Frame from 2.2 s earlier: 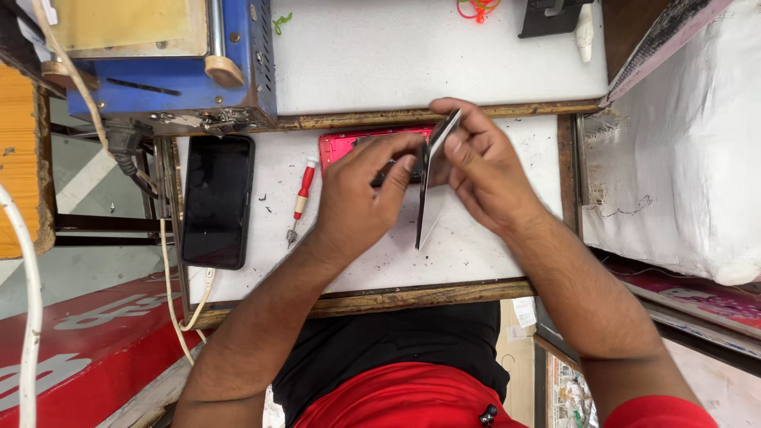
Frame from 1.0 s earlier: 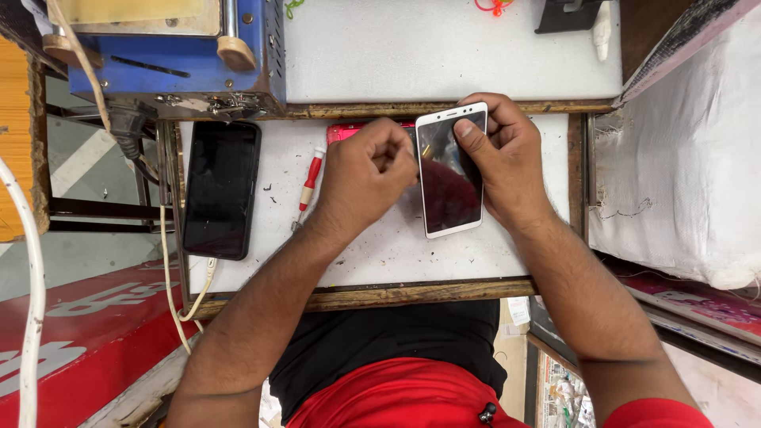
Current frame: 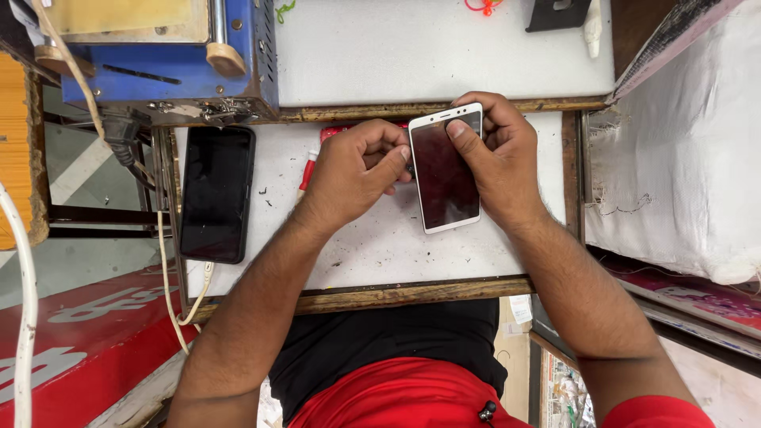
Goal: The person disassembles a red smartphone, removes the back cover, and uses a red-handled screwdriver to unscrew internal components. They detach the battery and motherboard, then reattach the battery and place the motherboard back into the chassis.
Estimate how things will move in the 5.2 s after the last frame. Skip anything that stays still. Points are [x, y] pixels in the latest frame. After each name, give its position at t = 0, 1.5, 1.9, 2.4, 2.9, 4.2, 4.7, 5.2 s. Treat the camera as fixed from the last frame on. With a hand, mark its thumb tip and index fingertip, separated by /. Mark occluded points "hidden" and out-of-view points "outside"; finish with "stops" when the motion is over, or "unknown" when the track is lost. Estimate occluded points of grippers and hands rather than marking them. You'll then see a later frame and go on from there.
white-fronted phone display chassis: [447, 169] [446, 171] [455, 185] [485, 187] [488, 191] [462, 190] [471, 205] [461, 186]
phone motherboard: hidden hidden hidden [475, 143] [478, 146] [474, 181] hidden hidden
left hand: [406, 150]/[408, 151] [399, 156]/[399, 154] [228, 140]/[204, 131] [197, 131]/[189, 124] [206, 126]/[195, 122] [442, 206]/[450, 188] [455, 214]/[458, 205] [417, 192]/[422, 170]
right hand: [452, 125]/[454, 110] [457, 127]/[456, 110] [464, 120]/[456, 103] [474, 106]/[441, 124] [477, 110]/[444, 129] [485, 127]/[466, 122] [477, 142]/[445, 138] [479, 128]/[467, 116]

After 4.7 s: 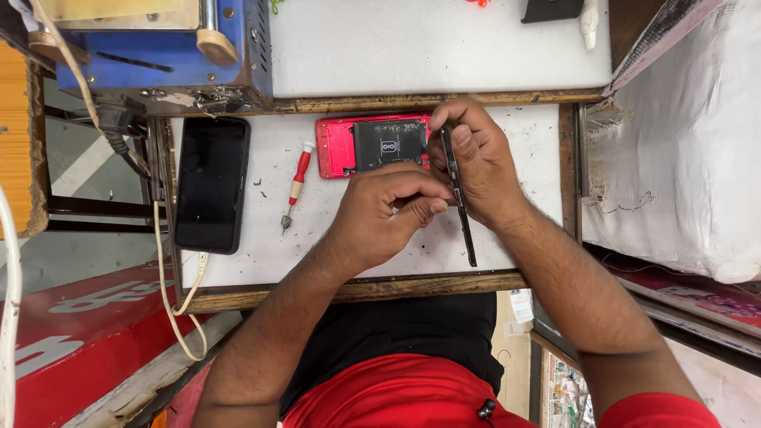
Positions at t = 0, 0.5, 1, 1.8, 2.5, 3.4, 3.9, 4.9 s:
white-fronted phone display chassis: [459, 195] [450, 176] [451, 171] [453, 160] [468, 191] [450, 176] [455, 162] [446, 171]
phone motherboard: hidden hidden hidden hidden hidden [433, 132] [452, 115] [445, 127]
left hand: [444, 204]/[447, 195] [405, 182]/[410, 160] [221, 117]/[200, 122] [376, 138]/[375, 148] [460, 186]/[459, 124] [417, 147]/[413, 118] [426, 159]/[419, 140] [419, 150]/[413, 144]
right hand: [464, 130]/[435, 128] [467, 116]/[457, 106] [458, 112]/[461, 105] [465, 93]/[469, 96] [448, 112]/[425, 105] [465, 123]/[403, 124] [490, 113]/[435, 79] [474, 131]/[431, 80]

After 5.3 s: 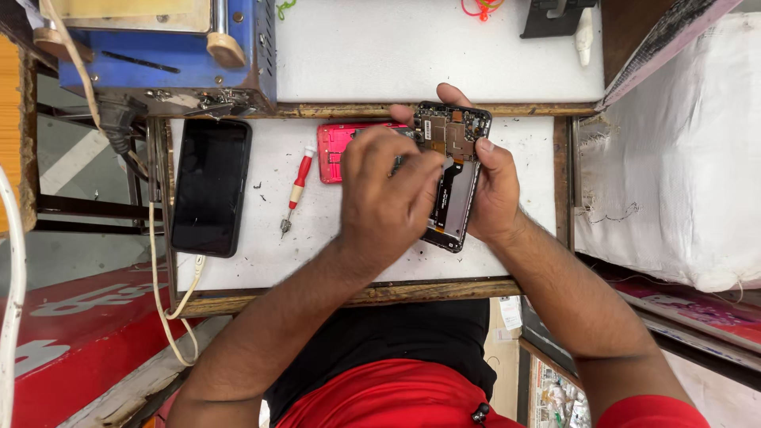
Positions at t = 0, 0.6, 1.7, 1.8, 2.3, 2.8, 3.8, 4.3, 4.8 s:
white-fronted phone display chassis: [449, 177] [449, 172] [438, 185] [437, 185] [435, 191] [507, 122] [446, 72] stops
phone motherboard: [451, 131] [456, 127] [441, 171] [439, 172] [393, 159] [381, 120] [419, 153] [418, 136] [426, 139]
left hand: [436, 168]/[437, 157] [446, 178]/[454, 150] [431, 184]/[431, 169] [429, 174]/[429, 164] [403, 157]/[396, 143] [375, 131]/[362, 80] [400, 172]/[400, 175] [393, 146]/[391, 131] [407, 158]/[409, 140]
right hand: [480, 139]/[441, 86] [487, 136]/[450, 83] [484, 130]/[426, 98] [482, 129]/[424, 99] [469, 136]/[413, 103] [549, 66]/[516, 65] [445, 134]/[421, 124] [432, 139]/[430, 124] [441, 132]/[431, 127]

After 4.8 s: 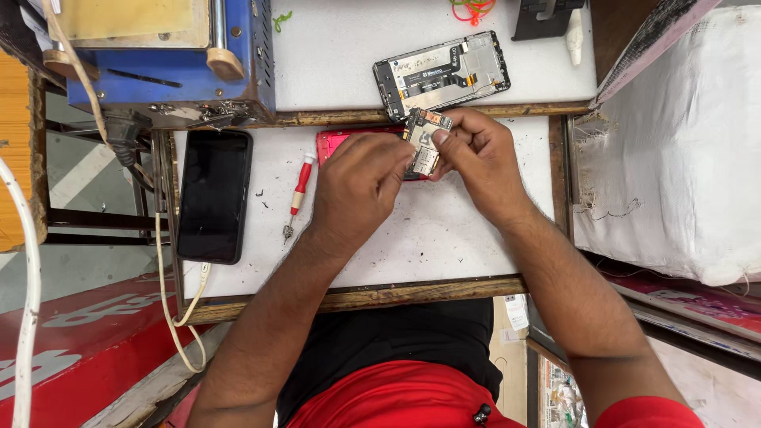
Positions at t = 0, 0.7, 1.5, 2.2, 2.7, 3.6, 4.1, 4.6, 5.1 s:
phone motherboard: [424, 141] [416, 142] [420, 141] [419, 166] [425, 169] [414, 157] [420, 166] stops
left hand: [406, 161]/[408, 143] [395, 153]/[393, 142] [389, 150]/[386, 133] [399, 155]/[396, 140] [400, 163]/[400, 145] [409, 154]/[404, 133] [403, 152]/[404, 134] [410, 157]/[406, 139] [412, 160]/[408, 142]
right hand: [439, 134]/[429, 129] [426, 144]/[430, 127] [437, 137]/[431, 124] [428, 150]/[421, 154] [431, 147]/[425, 155] [419, 160]/[412, 146] [432, 152]/[425, 141] [428, 156]/[424, 144] [428, 157]/[425, 147]

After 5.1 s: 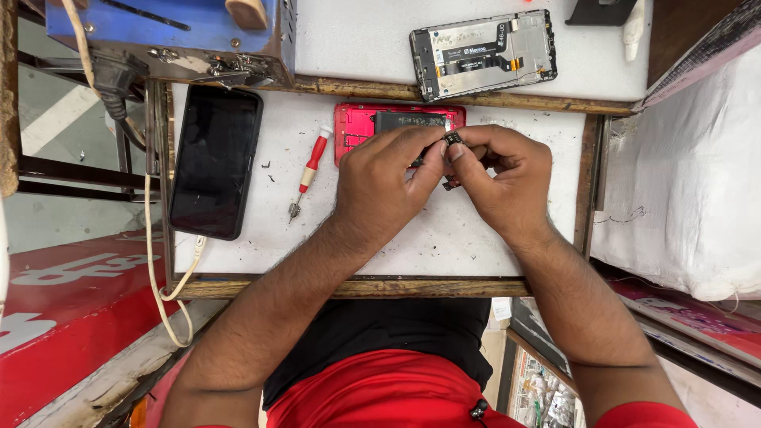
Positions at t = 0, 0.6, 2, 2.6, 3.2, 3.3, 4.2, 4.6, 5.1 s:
phone motherboard: [444, 160] [444, 161] [448, 165] [464, 155] [467, 164] [469, 165] [436, 168] [425, 161] [438, 139]
left hand: [440, 149]/[438, 129] [442, 149]/[439, 129] [441, 151]/[443, 129] [429, 132]/[442, 116] [405, 139]/[410, 148] [400, 134]/[399, 156] [439, 156]/[447, 139] [434, 150]/[429, 103] [441, 158]/[435, 106]
right hand: [455, 147]/[453, 136] [456, 148]/[452, 137] [460, 148]/[454, 139] [483, 137]/[477, 131] [489, 146]/[483, 142] [490, 147]/[485, 142] [458, 149]/[461, 135] [458, 154]/[453, 144] [482, 133]/[473, 135]

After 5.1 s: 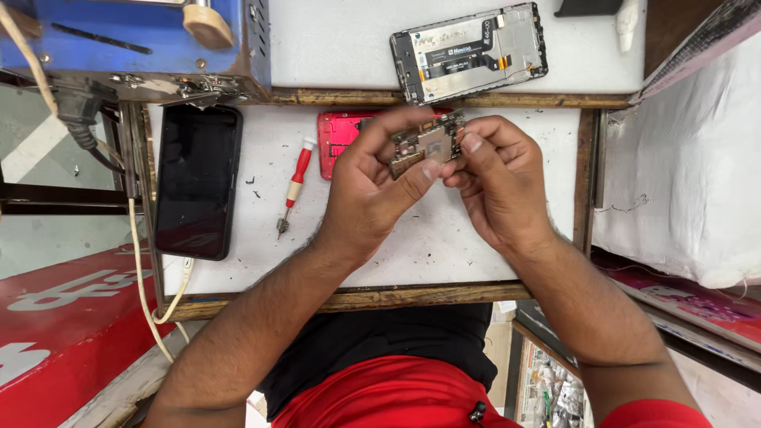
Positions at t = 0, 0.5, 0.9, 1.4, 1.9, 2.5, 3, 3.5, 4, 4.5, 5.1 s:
phone motherboard: [426, 145] [414, 145] [412, 147] [414, 152] [416, 154] [413, 152] [412, 153] [407, 152] [412, 155] [398, 143] [406, 145]
left hand: [428, 166]/[420, 111] [423, 160]/[429, 132] [430, 164]/[427, 121] [430, 170]/[424, 117] [430, 174]/[426, 121] [428, 169]/[425, 118] [427, 168]/[423, 119] [426, 166]/[425, 120] [426, 170]/[423, 125] [415, 154]/[410, 111] [415, 159]/[408, 115]
right hand: [472, 136]/[463, 138] [460, 146]/[466, 135] [450, 146]/[459, 139] [443, 151]/[454, 142] [446, 150]/[456, 143] [444, 150]/[453, 145] [441, 150]/[449, 145] [440, 152]/[452, 145] [442, 150]/[452, 147] [442, 150]/[450, 142] [422, 153]/[430, 146]

